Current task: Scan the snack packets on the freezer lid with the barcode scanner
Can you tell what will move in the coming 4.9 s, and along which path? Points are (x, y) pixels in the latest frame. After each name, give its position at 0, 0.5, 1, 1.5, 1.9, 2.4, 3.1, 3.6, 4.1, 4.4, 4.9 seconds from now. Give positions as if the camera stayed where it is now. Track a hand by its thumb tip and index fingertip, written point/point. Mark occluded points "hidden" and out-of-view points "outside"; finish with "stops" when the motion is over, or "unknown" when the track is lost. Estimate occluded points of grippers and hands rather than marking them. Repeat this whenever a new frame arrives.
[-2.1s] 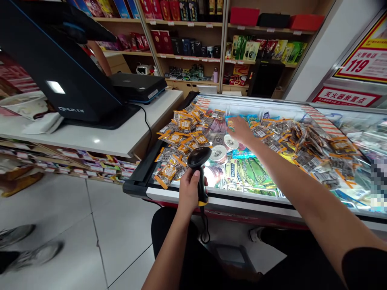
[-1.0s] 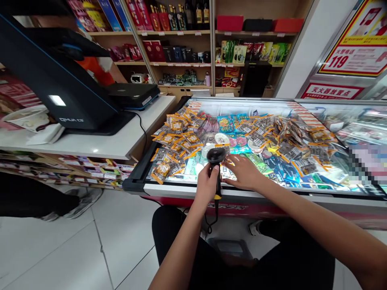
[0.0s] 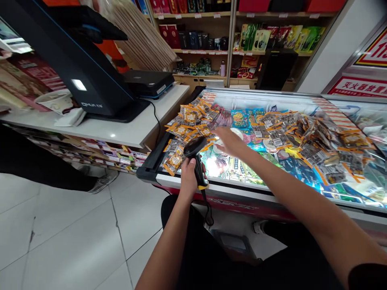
black and yellow barcode scanner: (195, 155) (195, 155) (213, 150) (225, 153) (219, 154) (185, 155) (203, 153) (225, 152) (201, 152) (177, 162) (179, 161)
orange-edged clear snack packet: (211, 135) (224, 126) (231, 139) (235, 145) (233, 139) hidden hidden hidden hidden hidden hidden
orange-edged clear snack packet: hidden hidden hidden hidden hidden (205, 140) (230, 140) (233, 146) (249, 135) hidden hidden
orange-edged clear snack packet: hidden hidden hidden hidden hidden hidden hidden hidden hidden (209, 137) (201, 133)
left hand: (196, 159)/(200, 160) (195, 160)/(200, 160) (216, 157)/(217, 158) (228, 158)/(228, 164) (220, 158)/(221, 163) (187, 160)/(191, 162) (205, 159)/(207, 161) (227, 155)/(228, 161) (204, 159)/(204, 161) (179, 167)/(184, 168) (182, 167)/(185, 168)
right hand: (217, 144)/(212, 133) (229, 122)/(227, 119) (231, 147)/(228, 139) (234, 151)/(229, 146) (236, 149)/(236, 144) (208, 148)/(204, 136) (235, 153)/(233, 138) (232, 158)/(229, 145) (241, 147)/(244, 138) (217, 145)/(215, 135) (207, 130)/(204, 125)

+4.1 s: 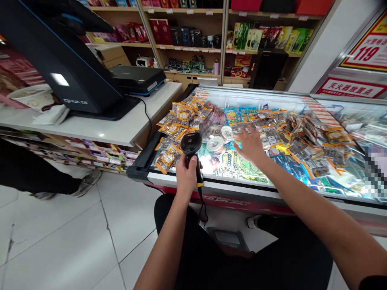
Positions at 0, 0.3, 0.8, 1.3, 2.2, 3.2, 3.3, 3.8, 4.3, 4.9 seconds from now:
black and yellow barcode scanner: (192, 150) (168, 160) (170, 159) (200, 157) (196, 151) (200, 159) (209, 160) (205, 161) (148, 167) (192, 167)
orange-edged clear snack packet: hidden (201, 135) (192, 131) (222, 143) (237, 135) hidden hidden hidden hidden hidden
orange-edged clear snack packet: hidden hidden hidden hidden hidden hidden hidden hidden (181, 160) (209, 151)
left hand: (195, 157)/(196, 159) (171, 166)/(176, 166) (173, 165)/(177, 166) (203, 164)/(204, 167) (197, 156)/(199, 158) (201, 163)/(204, 166) (211, 165)/(212, 169) (207, 166)/(209, 169) (149, 173)/(160, 174) (190, 172)/(195, 172)
right hand: (233, 145)/(236, 136) (209, 143)/(207, 133) (199, 127)/(196, 123) (230, 141)/(226, 133) (239, 145)/(236, 136) (222, 162)/(218, 152) (224, 164)/(221, 153) (226, 161)/(223, 149) (191, 165)/(187, 155) (209, 158)/(213, 152)

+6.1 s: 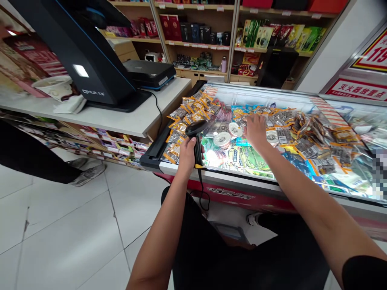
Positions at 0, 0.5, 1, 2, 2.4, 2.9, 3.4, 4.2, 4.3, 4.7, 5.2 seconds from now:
black and yellow barcode scanner: (196, 135) (191, 139) (193, 139) (208, 142) (220, 145) (211, 142) (195, 140) (194, 140) (195, 139) (197, 138) (232, 139)
orange-edged clear snack packet: hidden (197, 121) (216, 130) (220, 153) (229, 142) (229, 137) (244, 124) hidden hidden hidden hidden
orange-edged clear snack packet: hidden hidden hidden hidden hidden hidden hidden (216, 118) (208, 115) (220, 116) (241, 134)
left hand: (195, 137)/(199, 142) (191, 143)/(195, 145) (194, 143)/(197, 147) (208, 148)/(210, 150) (222, 148)/(222, 154) (212, 144)/(213, 149) (195, 140)/(197, 146) (196, 143)/(198, 146) (196, 143)/(198, 147) (199, 143)/(201, 146) (235, 144)/(235, 146)
right hand: (246, 126)/(244, 120) (198, 137)/(192, 125) (217, 143)/(211, 136) (229, 163)/(224, 151) (231, 149)/(228, 138) (233, 146)/(232, 136) (245, 131)/(248, 122) (217, 122)/(218, 111) (209, 119)/(211, 108) (220, 125)/(223, 120) (238, 150)/(239, 136)

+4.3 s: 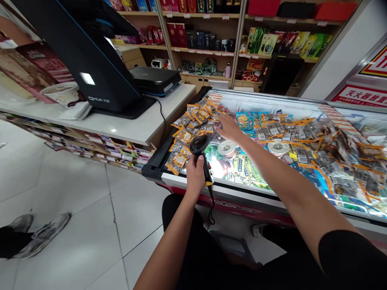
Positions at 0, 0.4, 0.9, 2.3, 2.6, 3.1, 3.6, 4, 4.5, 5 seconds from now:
black and yellow barcode scanner: (200, 151) (203, 150) (241, 152) (214, 151) (211, 151) (218, 153) (228, 153) (229, 156) (200, 151) (195, 151)
orange-edged clear snack packet: (213, 124) (226, 125) (248, 145) (245, 121) hidden hidden hidden hidden hidden hidden
orange-edged clear snack packet: hidden hidden hidden hidden (209, 128) (229, 138) (230, 137) (230, 138) (249, 127) hidden
left hand: (202, 156)/(204, 158) (205, 156)/(207, 158) (244, 158)/(243, 159) (217, 157)/(218, 161) (214, 157)/(216, 160) (220, 157)/(223, 161) (228, 157)/(229, 162) (231, 159)/(230, 164) (200, 157)/(203, 158) (196, 156)/(197, 160)
right hand: (215, 128)/(217, 116) (226, 134)/(229, 128) (245, 162)/(246, 147) (241, 117)/(246, 114) (210, 137)/(207, 128) (233, 151)/(229, 142) (234, 146)/(231, 133) (234, 149)/(232, 133) (247, 134)/(255, 127) (207, 126)/(202, 111)

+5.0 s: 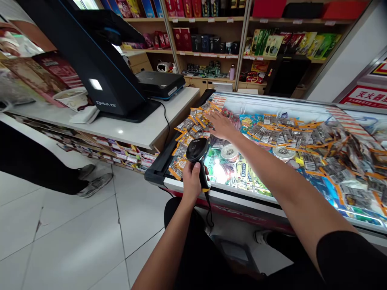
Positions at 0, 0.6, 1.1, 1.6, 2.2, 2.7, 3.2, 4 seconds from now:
black and yellow barcode scanner: (198, 156) (196, 157) (198, 155) (197, 157) (197, 156) (207, 160) (252, 179) (201, 156)
orange-edged clear snack packet: hidden hidden (199, 126) (207, 132) (242, 159) (248, 158) (245, 153) (253, 127)
left hand: (199, 162)/(200, 166) (200, 164)/(202, 166) (200, 164)/(202, 167) (201, 163)/(202, 164) (200, 163)/(203, 162) (208, 165)/(211, 166) (257, 186)/(253, 190) (199, 160)/(208, 162)
right hand: (210, 130)/(206, 115) (188, 113)/(193, 105) (194, 129)/(197, 121) (203, 139)/(206, 127) (240, 161)/(237, 153) (252, 148)/(246, 140) (259, 154)/(247, 151) (253, 139)/(249, 130)

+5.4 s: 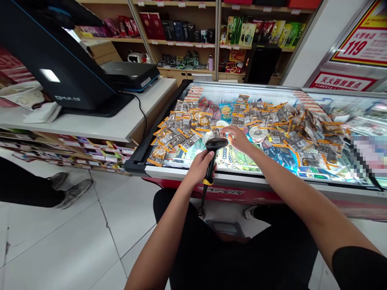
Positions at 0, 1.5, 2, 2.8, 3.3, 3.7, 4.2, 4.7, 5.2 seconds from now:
black and yellow barcode scanner: (214, 151) (181, 143) (200, 138) (194, 135) (176, 141) (177, 141) (193, 134) (199, 133) (165, 140)
orange-edged clear snack packet: hidden (209, 116) (216, 129) (222, 126) hidden hidden hidden hidden hidden
orange-edged clear snack packet: hidden hidden hidden hidden (197, 115) (200, 115) (209, 132) (208, 131) (234, 114)
left hand: (214, 151)/(215, 158) (179, 145)/(186, 147) (199, 141)/(201, 146) (193, 137)/(196, 143) (175, 145)/(181, 146) (175, 147)/(181, 148) (193, 137)/(194, 142) (198, 135)/(200, 141) (167, 146)/(173, 145)
right hand: (229, 135)/(220, 133) (212, 119)/(211, 112) (222, 128)/(218, 123) (224, 131)/(225, 125) (204, 124)/(198, 112) (201, 108)/(201, 104) (209, 135)/(208, 131) (213, 136)/(210, 134) (228, 121)/(225, 115)

